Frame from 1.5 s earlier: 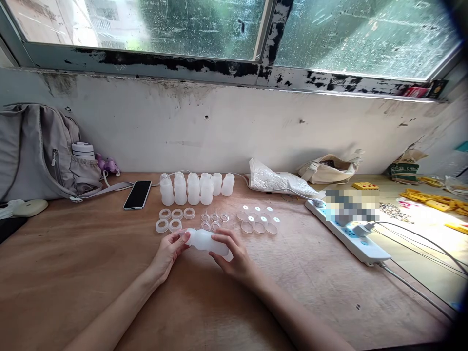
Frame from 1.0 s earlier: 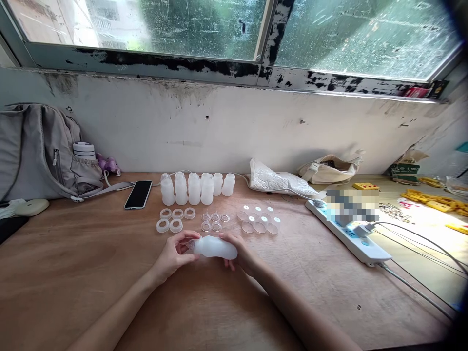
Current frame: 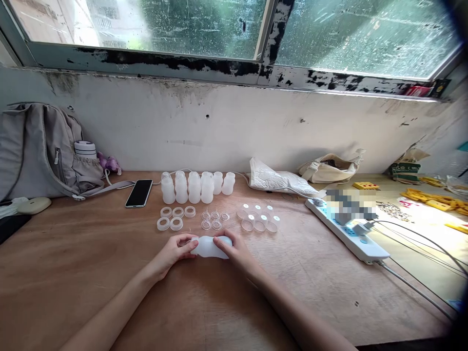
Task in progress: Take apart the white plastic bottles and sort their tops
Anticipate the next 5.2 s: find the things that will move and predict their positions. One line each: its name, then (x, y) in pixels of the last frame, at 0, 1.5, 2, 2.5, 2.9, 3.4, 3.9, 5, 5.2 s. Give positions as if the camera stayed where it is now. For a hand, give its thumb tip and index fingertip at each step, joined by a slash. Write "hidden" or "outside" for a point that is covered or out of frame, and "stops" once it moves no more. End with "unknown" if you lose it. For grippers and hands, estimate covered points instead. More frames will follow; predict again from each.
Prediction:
white plastic baby bottle with nipple top: (211, 247) (216, 248) (201, 245) (185, 247) (185, 248) (187, 250) (195, 266) (200, 261) (199, 265)
clear dome bottle cap: (247, 223) (247, 223) (247, 223) (247, 223) (238, 230) (231, 228) (225, 227) (226, 257) (227, 264)
left hand: (198, 241)/(202, 237) (206, 253)/(204, 244) (188, 230)/(195, 226) (180, 225)/(194, 227) (182, 225)/(195, 228) (191, 232)/(198, 235) (209, 257)/(211, 250) (205, 275)/(208, 251) (207, 280)/(209, 257)
right hand: (216, 238)/(217, 242) (225, 238)/(222, 241) (220, 234)/(212, 238) (249, 220)/(249, 214) (237, 222)/(239, 223) (234, 225)/(235, 219) (233, 228)/(229, 215) (223, 229)/(223, 247) (219, 236)/(224, 254)

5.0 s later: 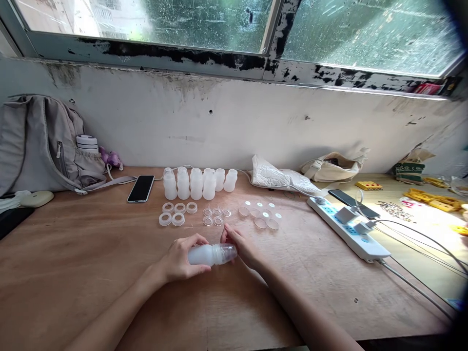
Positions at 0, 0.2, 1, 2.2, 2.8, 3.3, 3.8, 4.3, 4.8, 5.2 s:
white plastic baby bottle with nipple top: (202, 255) (202, 259) (204, 266) (199, 242) (227, 186) (221, 187) stops
clear dome bottle cap: (229, 253) (229, 259) (228, 267) (217, 233) (232, 174) (225, 174) stops
white screw ring: (178, 218) (178, 218) (178, 218) (178, 218) (178, 218) (178, 218) (181, 220) (195, 237) (199, 236) (202, 237)
clear silicone nipple: (218, 220) (218, 220) (218, 220) (218, 220) (218, 220) (218, 220) (218, 220) (223, 220) (222, 225) (208, 238)
left hand: (207, 270)/(210, 246) (209, 274)/(212, 252) (213, 281)/(212, 259) (204, 250)/(200, 230) (181, 225)/(183, 220) (180, 225)/(182, 219) (180, 227)/(182, 225) (198, 240)/(197, 240) (198, 230)/(200, 232) (200, 231)/(205, 227)
right hand: (225, 225)/(225, 243) (221, 231)/(226, 250) (222, 242)/(226, 261) (219, 226)/(217, 223) (229, 175)/(234, 171) (223, 175)/(226, 171) (225, 216)/(225, 211) (224, 225)/(221, 219) (222, 228)/(222, 222) (212, 245)/(203, 238)

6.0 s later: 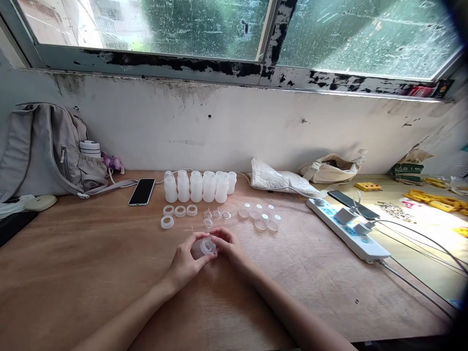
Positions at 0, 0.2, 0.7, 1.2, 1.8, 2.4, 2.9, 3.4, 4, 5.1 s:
left hand: (212, 254)/(210, 237) (211, 253)/(211, 236) (204, 243)/(207, 236) (204, 244)/(204, 241) (205, 246)/(203, 248) (203, 241)/(205, 241) (204, 245)/(202, 248) (205, 240)/(204, 244) stops
right hand: (211, 238)/(209, 236) (209, 240)/(203, 239) (206, 243)/(202, 238) (206, 242)/(205, 241) (207, 246)/(205, 249) (206, 241)/(203, 237) (208, 244)/(205, 245) stops

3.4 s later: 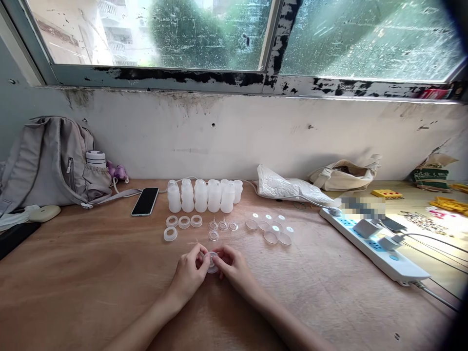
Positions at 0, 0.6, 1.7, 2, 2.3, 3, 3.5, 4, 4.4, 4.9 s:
white screw ring: (212, 262) (212, 264) (211, 261) (211, 260) (211, 260) (209, 264) (208, 261) (201, 262) (200, 257) (197, 255)
clear silicone nipple: (212, 260) (212, 262) (211, 259) (211, 259) (211, 259) (211, 260) (210, 258) (201, 260) (200, 256) (197, 254)
left hand: (210, 255)/(210, 260) (209, 258)/(209, 260) (210, 257)/(206, 259) (212, 260)/(208, 256) (210, 261)/(209, 257) (205, 264)/(206, 263) (216, 268)/(215, 250) (206, 263)/(209, 256) (203, 260)/(204, 256) (200, 259)/(200, 254)
right hand: (211, 256)/(211, 257) (212, 258)/(210, 257) (213, 257)/(211, 258) (215, 261)/(213, 258) (216, 260)/(214, 259) (213, 255)/(211, 251) (215, 257)/(214, 256) (233, 229)/(230, 227) (242, 193)/(245, 180) (246, 187)/(248, 188)

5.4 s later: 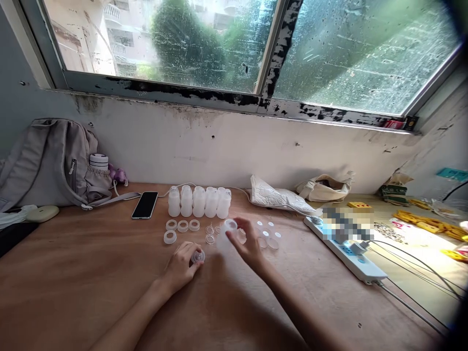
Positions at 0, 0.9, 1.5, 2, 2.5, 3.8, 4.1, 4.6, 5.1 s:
white plastic baby bottle: (227, 232) (218, 243) (219, 246) (219, 246) (219, 244) (218, 246) (218, 248) (217, 249) (221, 253)
white screw ring: (197, 257) (197, 239) (198, 243) (199, 243) (198, 243) (200, 245) (199, 246) (199, 250) (204, 254)
clear silicone nipple: (197, 257) (191, 240) (191, 242) (193, 243) (192, 243) (193, 245) (192, 246) (192, 250) (196, 254)
left hand: (201, 261)/(203, 255) (193, 238)/(193, 237) (194, 240)/(194, 238) (196, 241)/(195, 239) (195, 241)/(194, 238) (199, 247)/(199, 236) (201, 249)/(200, 238) (202, 251)/(202, 242) (208, 263)/(207, 245)
right hand: (230, 231)/(235, 220) (220, 255)/(217, 239) (223, 254)/(218, 237) (222, 256)/(218, 238) (222, 250)/(222, 237) (222, 248)/(220, 240) (222, 248)/(220, 242) (222, 247)/(219, 244) (227, 242)/(222, 250)

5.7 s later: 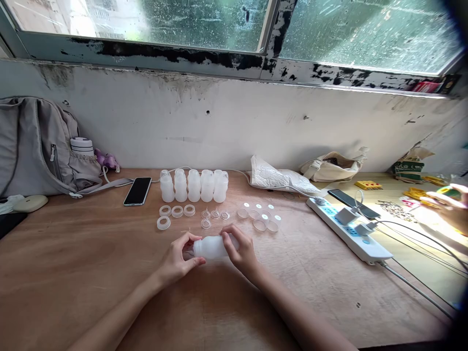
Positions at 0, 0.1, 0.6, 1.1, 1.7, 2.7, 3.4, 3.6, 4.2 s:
white plastic baby bottle: (216, 247) (217, 247) (217, 249) (216, 237) (194, 243) (193, 260) (192, 255) (191, 258) (195, 270)
white screw ring: (198, 250) (199, 250) (200, 253) (198, 232) (188, 223) (208, 241) (208, 249) (210, 253) (213, 267)
clear silicone nipple: (190, 252) (191, 252) (193, 255) (190, 230) (184, 215) (213, 235) (216, 246) (218, 253) (222, 267)
clear dome bottle cap: (260, 223) (260, 223) (260, 223) (260, 223) (259, 224) (234, 226) (217, 246) (218, 253) (223, 266)
left hand: (205, 260)/(203, 243) (205, 260)/(204, 243) (204, 262)/(205, 246) (201, 240)/(193, 222) (184, 225)/(195, 226) (204, 245)/(205, 239) (202, 250)/(205, 242) (202, 248)/(206, 245) (202, 246)/(203, 260)
right hand: (224, 235)/(221, 240) (224, 231)/(223, 239) (223, 231)/(223, 241) (226, 224)/(219, 230) (260, 210)/(261, 208) (240, 215)/(237, 217) (218, 234)/(219, 244) (220, 236)/(216, 251) (222, 252)/(219, 265)

